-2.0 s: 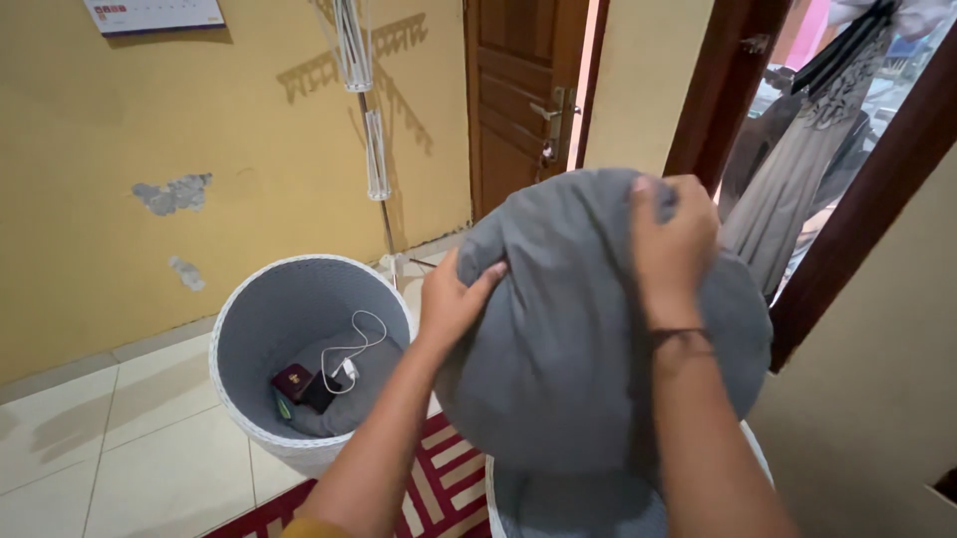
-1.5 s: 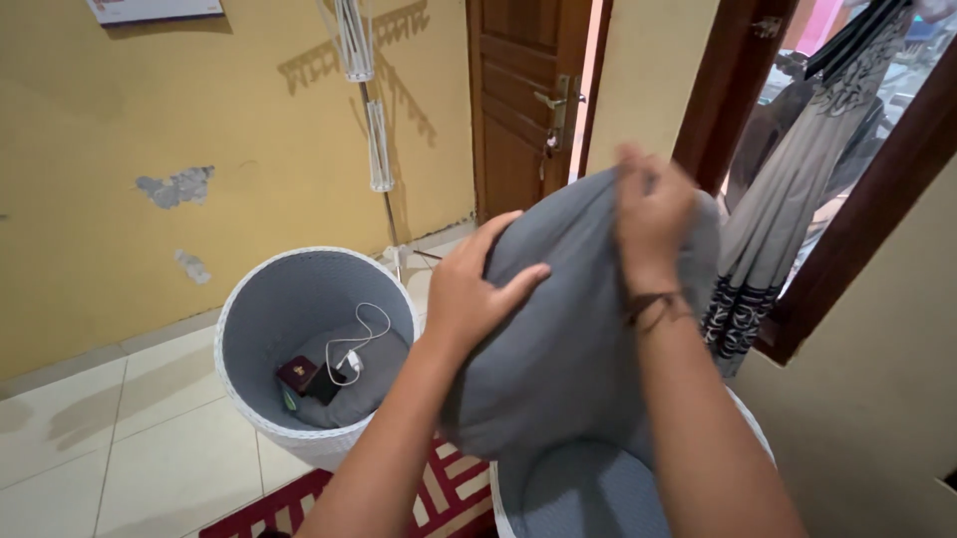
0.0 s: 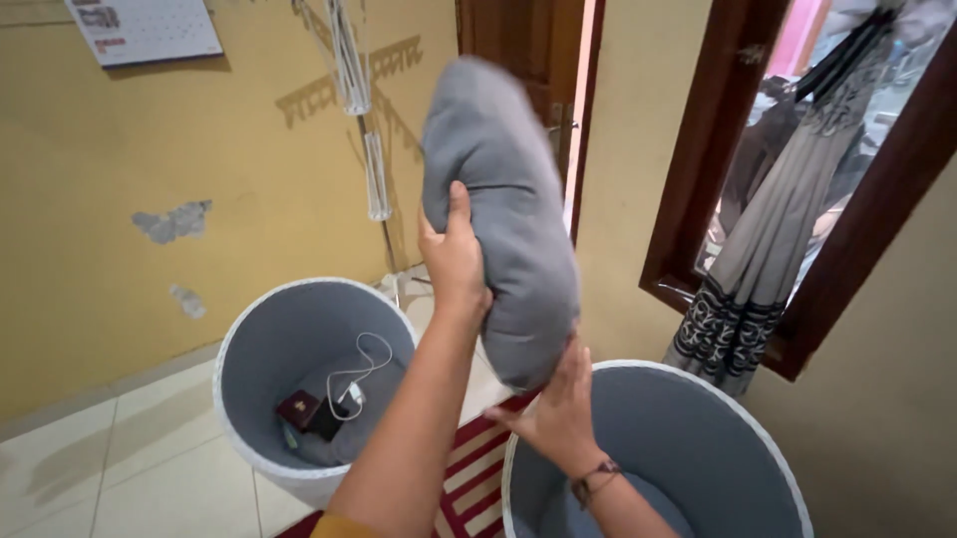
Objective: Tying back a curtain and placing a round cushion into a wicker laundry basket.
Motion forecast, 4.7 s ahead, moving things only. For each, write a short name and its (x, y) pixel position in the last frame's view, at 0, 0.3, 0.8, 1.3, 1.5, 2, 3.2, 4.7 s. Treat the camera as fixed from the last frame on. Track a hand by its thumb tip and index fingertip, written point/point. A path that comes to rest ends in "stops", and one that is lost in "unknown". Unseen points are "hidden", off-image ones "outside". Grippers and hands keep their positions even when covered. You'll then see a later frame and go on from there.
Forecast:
round gray cushion: (505, 224) (500, 250) (614, 235) (567, 332) (577, 333) (604, 359) (671, 360) (546, 355)
left hand: (456, 184)/(439, 171) (605, 254)/(563, 176) (480, 255)/(427, 215) (511, 247)/(511, 239) (540, 258)/(545, 253) (550, 300)/(555, 283) (563, 334)/(555, 319) (635, 347)/(601, 286)
right hand: (494, 402)/(569, 329) (583, 274)/(585, 258) (787, 233)/(717, 206) (651, 261)/(671, 237) (533, 329)/(559, 256) (575, 282)/(594, 226) (814, 220)/(803, 251) (629, 327)/(616, 327)

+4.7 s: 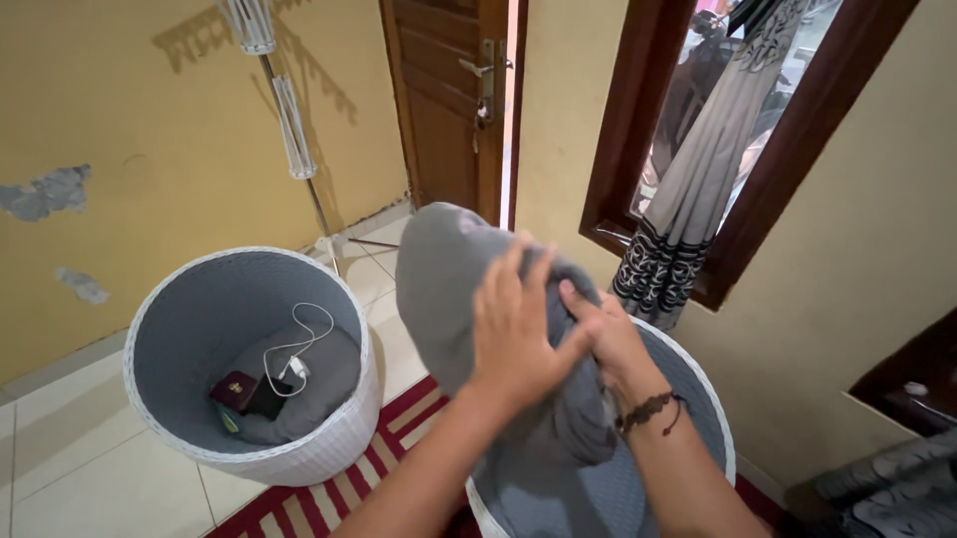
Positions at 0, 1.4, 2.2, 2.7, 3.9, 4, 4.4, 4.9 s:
round gray cushion: (493, 329) (563, 278) (515, 298) (533, 362) (469, 268) (488, 299) (548, 337) (535, 401)
left hand: (589, 320)/(549, 253) (465, 255)/(463, 242) (453, 295)/(391, 274) (533, 290)/(518, 229) (377, 264)/(440, 242) (381, 295)/(440, 284) (477, 324)/(413, 284) (549, 327)/(511, 302)
right hand: (579, 286)/(565, 286) (454, 336)/(483, 254) (561, 313)/(570, 305) (617, 319)/(609, 294) (587, 347)/(560, 353) (637, 330)/(572, 323) (634, 285)/(590, 289) (594, 311)/(588, 293)

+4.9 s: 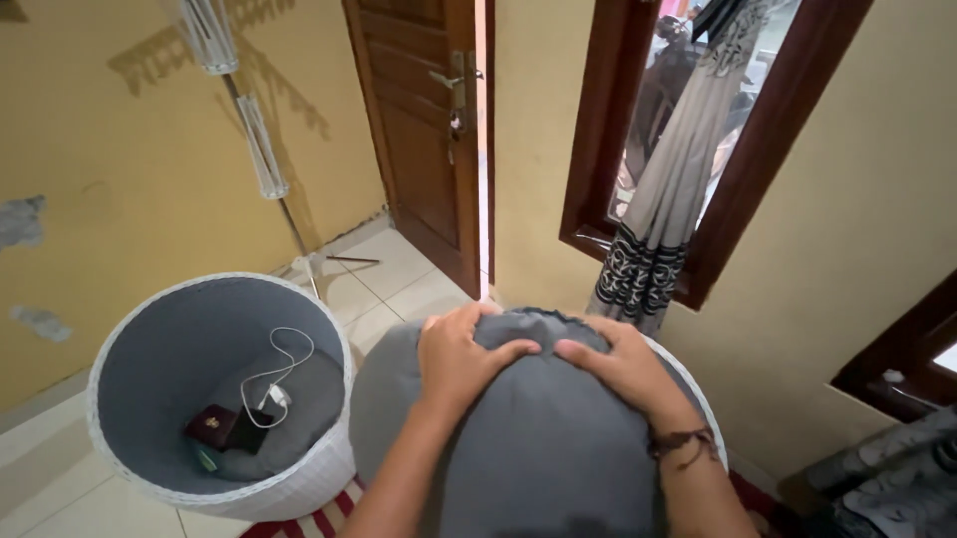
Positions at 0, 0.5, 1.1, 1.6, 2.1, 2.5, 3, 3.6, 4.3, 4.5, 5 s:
round gray cushion: (523, 426) (548, 395) (552, 405) (478, 381) (535, 405) (544, 402) (589, 481) (567, 495) (575, 456) stops
white wicker basket with gray interior: (680, 411) (680, 411) (680, 411) (680, 411) (680, 411) (680, 411) (680, 411) (680, 411) (680, 411) (602, 337) (605, 307)
left hand: (535, 348)/(494, 323) (525, 321)/(513, 321) (482, 349)/(470, 347) (559, 304)/(548, 303) (535, 320)/(525, 319) (547, 340)/(543, 348) (497, 388)/(500, 410) (500, 461)/(479, 459) (541, 405)/(534, 366) (555, 356)/(548, 318) (605, 375)/(606, 345)
right hand: (580, 329)/(573, 309) (570, 321)/(572, 314) (601, 315)/(600, 313) (558, 349)/(589, 308) (549, 366)/(580, 316) (630, 418)/(655, 404) (720, 466)/(665, 455) outside (664, 469)/(716, 458) (696, 431)/(750, 415) (605, 377)/(618, 351)

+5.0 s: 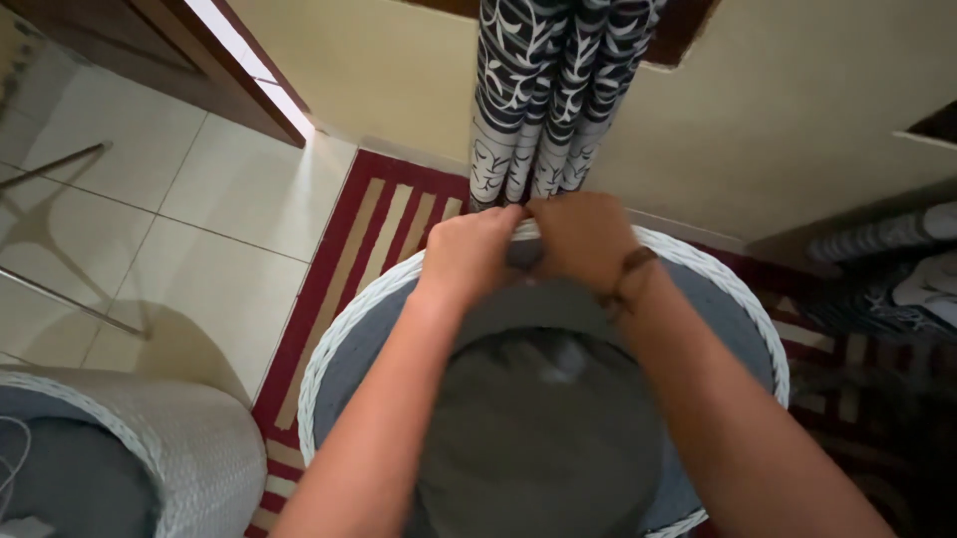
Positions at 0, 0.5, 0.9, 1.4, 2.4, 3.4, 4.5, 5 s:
round gray cushion: (538, 441) (538, 441) (538, 441) (538, 441) (538, 441) (538, 441) (538, 441) (718, 313)
white wicker basket with gray interior: (541, 396) (537, 382) (488, 322) (445, 281) (536, 336) (689, 215) (601, 296) (601, 296)
left hand: (531, 279)/(514, 220) (378, 327)/(347, 297) (287, 364)/(259, 359) (246, 396)/(236, 400) (349, 403)/(312, 399) (475, 210)/(437, 212) (632, 228)/(617, 192) (698, 266)/(691, 228)
right hand: (532, 280)/(536, 218) (668, 307)/(695, 278) (687, 349)/(708, 337) (647, 365)/(669, 357) (775, 372)/(784, 363) (919, 334)/(913, 347) (846, 269)/(903, 260) (755, 267)/(784, 243)

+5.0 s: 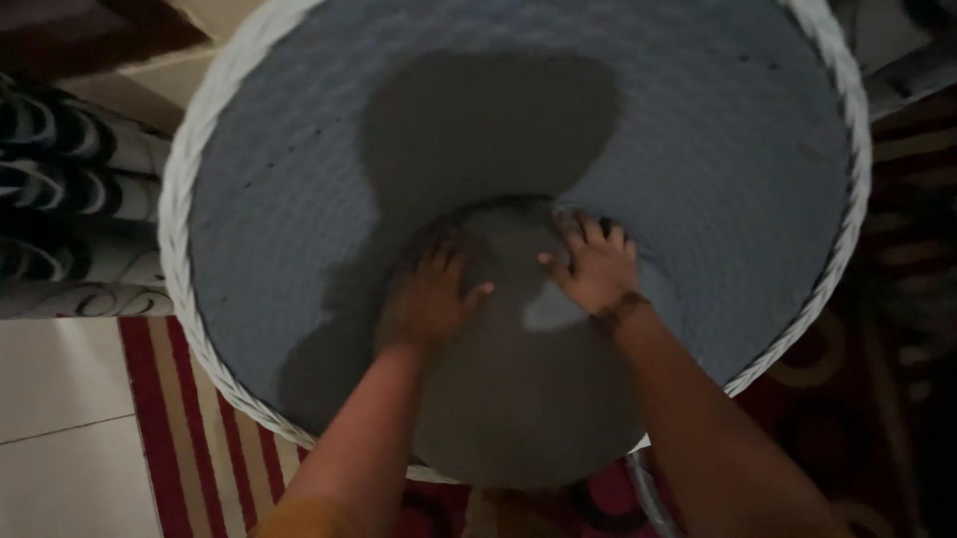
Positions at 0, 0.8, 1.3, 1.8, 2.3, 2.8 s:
round gray cushion: (523, 344) (470, 429) (469, 443) (465, 438) (505, 428) (524, 437)
left hand: (487, 290)/(462, 247) (383, 389)/(344, 373) (319, 510)/(299, 475) outside (412, 523)/(356, 499) outside/(449, 513)
right hand: (540, 259)/(557, 214) (386, 378)/(390, 339) (453, 372)/(453, 344) (562, 431)/(564, 385) (624, 456)/(637, 407) (590, 526)/(633, 475)

